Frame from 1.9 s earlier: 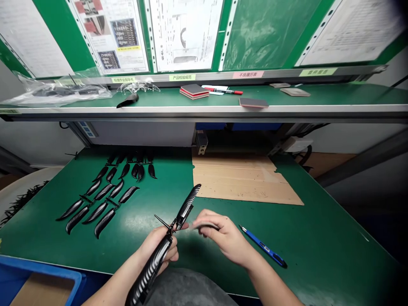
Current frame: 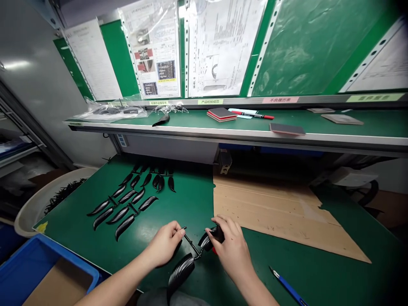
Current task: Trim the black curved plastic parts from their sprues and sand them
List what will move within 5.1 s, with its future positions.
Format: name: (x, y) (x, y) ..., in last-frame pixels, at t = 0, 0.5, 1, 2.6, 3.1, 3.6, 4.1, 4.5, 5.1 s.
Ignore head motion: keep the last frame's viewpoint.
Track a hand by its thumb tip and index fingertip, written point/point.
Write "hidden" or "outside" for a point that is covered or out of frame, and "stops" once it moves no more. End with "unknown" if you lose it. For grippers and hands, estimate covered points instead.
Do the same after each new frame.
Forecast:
blue utility knife: (288, 287) (288, 287) (288, 287) hidden hidden hidden (288, 284) (265, 269) (266, 262)
black curved plastic parts set: (193, 255) (190, 239) (157, 234) hidden hidden (168, 248) (172, 265) (195, 284) (202, 287)
pair of black curved plastic parts: (214, 235) (200, 241) (186, 254) hidden hidden (195, 248) stops
left hand: (182, 226)/(177, 235) (182, 238)/(183, 248) (153, 224)/(149, 235) unknown
right hand: (213, 228)/(215, 221) (194, 242)/(197, 231) (185, 265)/(183, 249) unknown

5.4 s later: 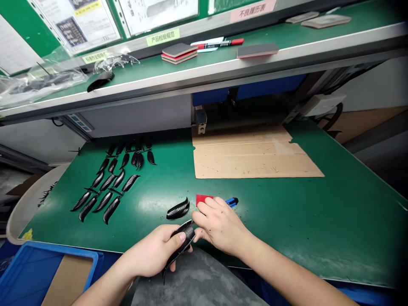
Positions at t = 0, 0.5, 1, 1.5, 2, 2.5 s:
blue utility knife: (224, 205) (219, 210) (214, 215) (215, 216) (222, 221) (231, 228)
black curved plastic parts set: (180, 241) (179, 235) (172, 235) (171, 241) (177, 245) (179, 248)
left hand: (188, 231)/(193, 247) (183, 227)/(180, 245) (175, 222)/(182, 216) (174, 232)/(182, 234) (178, 237)/(183, 246) (183, 239)/(185, 222)
right hand: (190, 233)/(200, 222) (196, 229)/(200, 237) (183, 240)/(187, 222) (181, 238)/(191, 232) (185, 252)/(191, 252) (198, 238)/(207, 233)

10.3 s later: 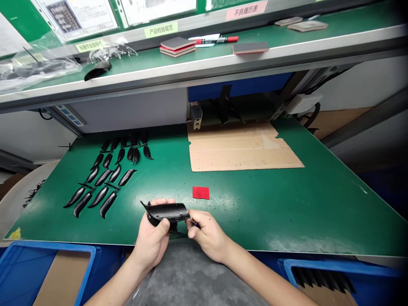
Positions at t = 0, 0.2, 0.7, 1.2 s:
blue utility knife: (194, 223) (200, 219) (213, 210) hidden
left hand: (166, 218)/(162, 202) (162, 207)/(158, 198) (164, 208)/(159, 204) (167, 215)/(160, 212)
right hand: (191, 234)/(192, 232) (179, 237)/(183, 223) (178, 231)/(188, 222) (178, 236)/(184, 233)

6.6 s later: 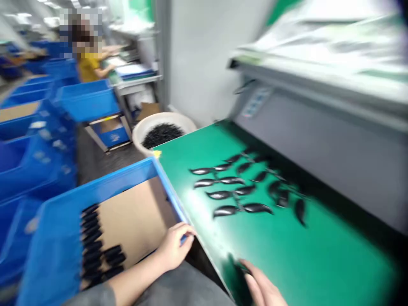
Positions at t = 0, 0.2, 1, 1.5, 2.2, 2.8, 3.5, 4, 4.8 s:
left hand: (192, 237)/(197, 238) (226, 253)/(226, 252) outside outside outside unknown

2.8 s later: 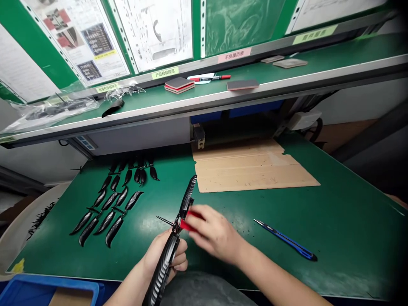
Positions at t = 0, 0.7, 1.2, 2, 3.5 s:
red and grey sanding pad: (191, 221) (207, 200) (203, 211) hidden (218, 250)
black curved plastic parts on sprue: (176, 228) (183, 210) (181, 215) (192, 245) (175, 219)
left hand: (178, 224)/(180, 238) (181, 218)/(192, 218) (182, 219)/(193, 224) (190, 231)/(182, 233) (170, 216)/(166, 227)
right hand: (194, 228)/(185, 214) (207, 204)/(200, 191) (209, 207)/(196, 207) (196, 235)/(192, 216) (189, 231)/(193, 223)

